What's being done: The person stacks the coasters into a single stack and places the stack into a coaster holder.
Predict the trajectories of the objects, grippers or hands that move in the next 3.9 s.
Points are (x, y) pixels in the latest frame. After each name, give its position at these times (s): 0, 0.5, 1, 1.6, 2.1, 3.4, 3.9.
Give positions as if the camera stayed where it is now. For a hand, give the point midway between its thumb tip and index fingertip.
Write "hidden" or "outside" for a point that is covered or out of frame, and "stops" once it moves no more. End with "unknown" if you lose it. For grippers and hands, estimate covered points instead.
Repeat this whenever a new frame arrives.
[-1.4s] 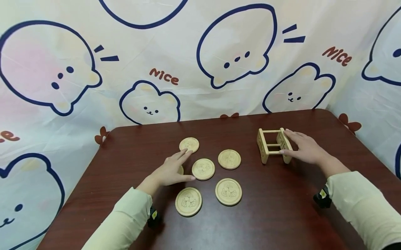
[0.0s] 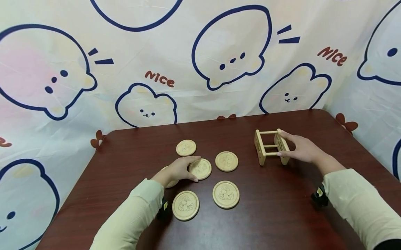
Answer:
left hand: (196, 168) (196, 165) (196, 165) (199, 161) (208, 158) (222, 157) (223, 159)

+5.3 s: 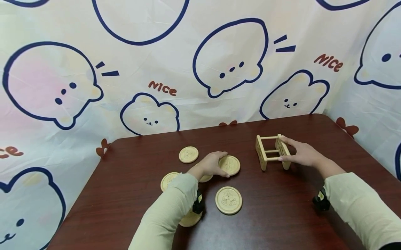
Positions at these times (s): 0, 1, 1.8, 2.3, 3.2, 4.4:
round wooden coaster: (229, 165) (214, 166) (204, 169) stops
left hand: (225, 164) (210, 164) (200, 168) (198, 169) (198, 169) (184, 173)

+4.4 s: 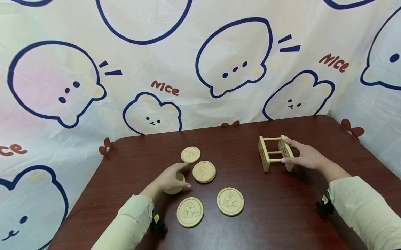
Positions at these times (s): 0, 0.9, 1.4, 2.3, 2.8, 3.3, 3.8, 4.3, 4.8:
round wooden coaster: (174, 183) (174, 182) (174, 182) (173, 182) (175, 178) (178, 174) (185, 171) (192, 169) (199, 168)
left hand: (185, 173) (174, 178) (172, 180) (171, 182) (172, 178) (176, 174) (182, 171) (189, 168) (195, 168)

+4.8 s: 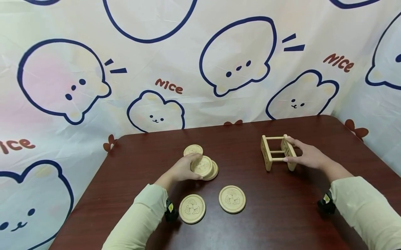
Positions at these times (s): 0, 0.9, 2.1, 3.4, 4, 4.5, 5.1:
left hand: (198, 166) (203, 167) (199, 165) (190, 190) (190, 201) (189, 206) (189, 207)

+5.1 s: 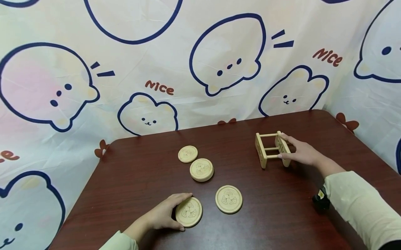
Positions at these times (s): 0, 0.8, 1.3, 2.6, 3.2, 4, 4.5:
round wooden coaster: (189, 212) (188, 207) (191, 194) (197, 168) (200, 166) stops
left hand: (185, 210) (185, 206) (186, 194) (192, 168) (196, 165) stops

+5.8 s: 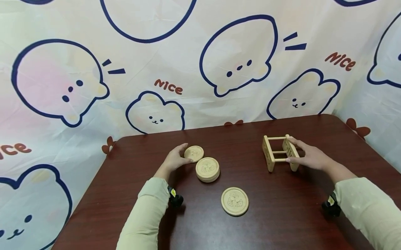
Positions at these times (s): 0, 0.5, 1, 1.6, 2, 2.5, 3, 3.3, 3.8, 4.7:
round wooden coaster: (194, 153) (194, 154) (195, 154) (194, 155) (189, 154) (191, 152) (197, 155) (200, 158) (204, 163) (207, 166)
left hand: (187, 152) (188, 154) (190, 153) (190, 153) (186, 153) (187, 151) (193, 154) (196, 158) (201, 162) (204, 165)

